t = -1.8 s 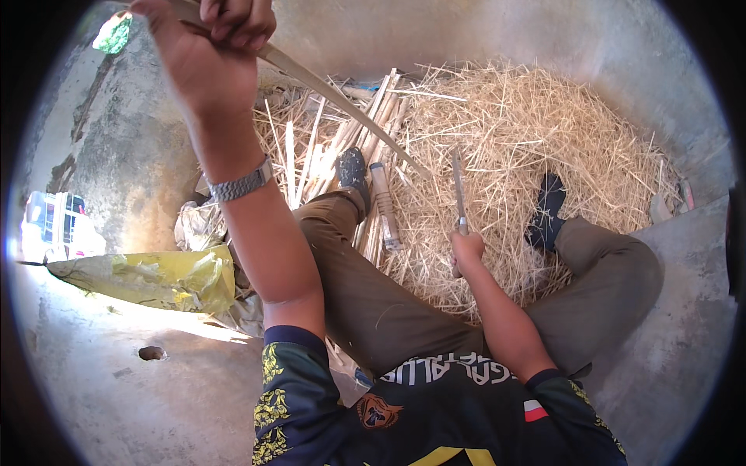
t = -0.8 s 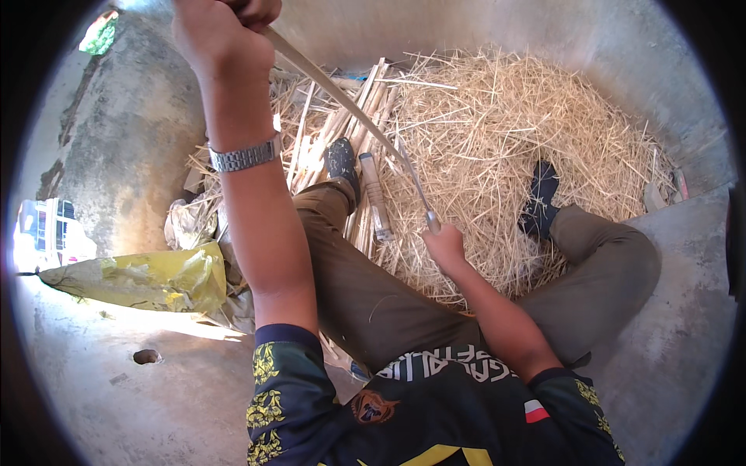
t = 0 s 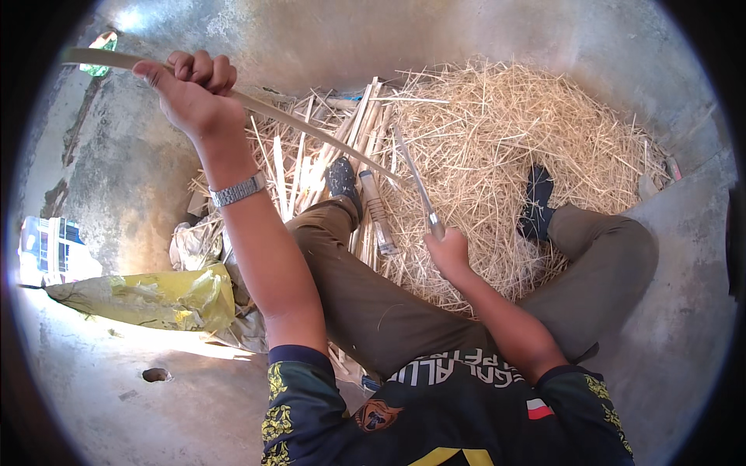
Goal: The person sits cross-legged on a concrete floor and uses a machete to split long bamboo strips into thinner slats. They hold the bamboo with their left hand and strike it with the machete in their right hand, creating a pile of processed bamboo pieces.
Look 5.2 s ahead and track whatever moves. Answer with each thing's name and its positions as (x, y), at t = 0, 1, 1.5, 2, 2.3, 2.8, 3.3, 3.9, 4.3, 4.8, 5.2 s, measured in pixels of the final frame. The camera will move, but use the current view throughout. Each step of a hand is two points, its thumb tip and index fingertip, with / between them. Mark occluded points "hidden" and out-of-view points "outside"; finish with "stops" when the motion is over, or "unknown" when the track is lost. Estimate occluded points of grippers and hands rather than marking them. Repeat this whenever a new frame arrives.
long thin bamboo strip: (270, 112) (279, 105) (297, 101) (277, 109) (275, 112) (275, 113) (269, 119) (278, 124) (279, 114) (278, 119) (269, 109)
steel machete: (421, 190) (407, 199) (418, 156) (419, 147) (406, 200) (415, 168) (428, 143) (421, 148) (415, 203) (415, 210) (419, 205)
left hand: (130, 74)/(187, 72) (152, 59)/(214, 67) (169, 45)/(231, 62) (151, 68)/(208, 80) (153, 70)/(204, 86) (148, 78)/(206, 80) (144, 87)/(199, 83) (145, 86)/(197, 83) (156, 71)/(202, 76) (162, 74)/(208, 78) (168, 68)/(217, 66)
right hand: (427, 236)/(433, 244) (422, 236)/(430, 240) (423, 224)/(427, 229) (427, 212)/(433, 222) (422, 240)/(429, 247) (423, 230)/(428, 236) (424, 217)/(428, 221) (428, 207)/(433, 208) (436, 243)/(441, 240) (429, 240)/(435, 240) (429, 229)/(430, 238)

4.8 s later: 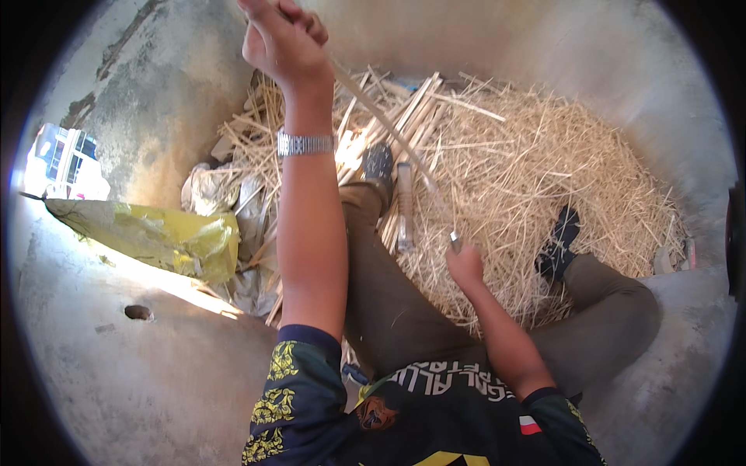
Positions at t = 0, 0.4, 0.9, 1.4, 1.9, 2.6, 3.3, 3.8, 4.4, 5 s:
long thin bamboo strip: (351, 85) (346, 72) (361, 86) (346, 88) (361, 86) (358, 84) (359, 86) (362, 88) (315, 102) (260, 131)
steel machete: (444, 214) (451, 210) (457, 216) (481, 165) (450, 218) (448, 223) (473, 182) (452, 220) (461, 222) (440, 212)
left hand: outside/(287, 19) outside/(300, 10) outside/(311, 13) (232, 8)/(280, 29) outside/(294, 25) outside/(297, 19) outside/(299, 19) outside/(303, 16) (97, 34)/(170, 28) unknown
right hand: (450, 248)/(455, 249) (454, 237)/(452, 246) (457, 246)/(459, 246) (462, 224)/(467, 231) (452, 251)/(456, 258) (452, 257)/(457, 264) (453, 234)/(458, 240) (454, 246)/(457, 253) (459, 253)/(464, 256) (448, 241)/(455, 242)

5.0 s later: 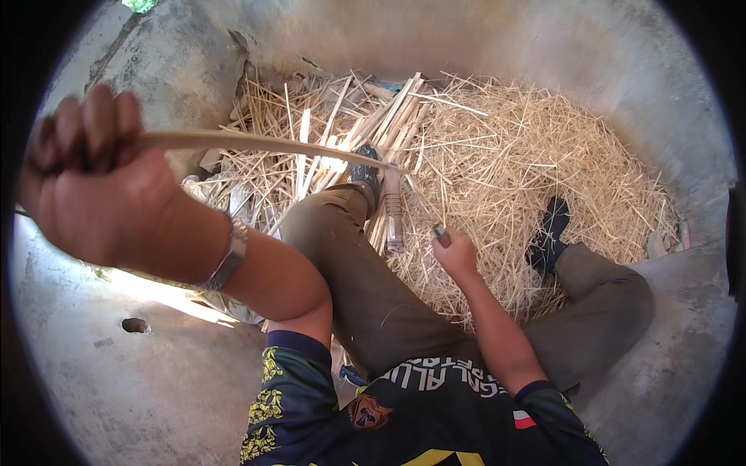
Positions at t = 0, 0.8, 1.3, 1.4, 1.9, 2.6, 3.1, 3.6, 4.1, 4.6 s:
long thin bamboo strip: (239, 141) (285, 110) (350, 103) (358, 103) (369, 115) (378, 121) (372, 120) (359, 122) (338, 122) (364, 124)
steel machete: (427, 212) (460, 226) (459, 227) (457, 228) (480, 183) (449, 215) (468, 202) (466, 181) (443, 192) (453, 185)
right hand: (436, 240)/(443, 240) (451, 259)/(454, 262) (452, 261)/(454, 265) (452, 261)/(455, 266) (459, 241)/(460, 253) (440, 259)/(446, 268) (448, 250)/(451, 260) (448, 240)/(449, 247) stops

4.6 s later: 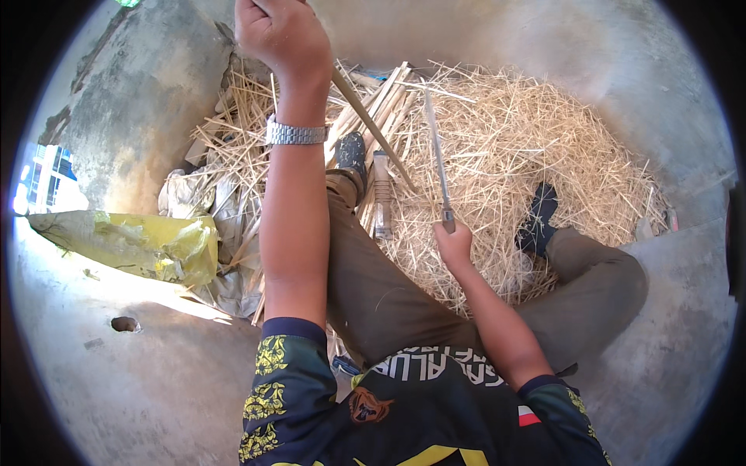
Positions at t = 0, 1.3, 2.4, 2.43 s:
long thin bamboo strip: (356, 103) (628, 66) (404, 122) (393, 113)
steel machete: (441, 170) (447, 243) (440, 207) (438, 199)
left hand: outside (606, 121)/(591, 67) outside outside
right hand: (436, 229)/(441, 236) (441, 252)/(444, 259) (441, 236)/(445, 244) (440, 234)/(445, 242)

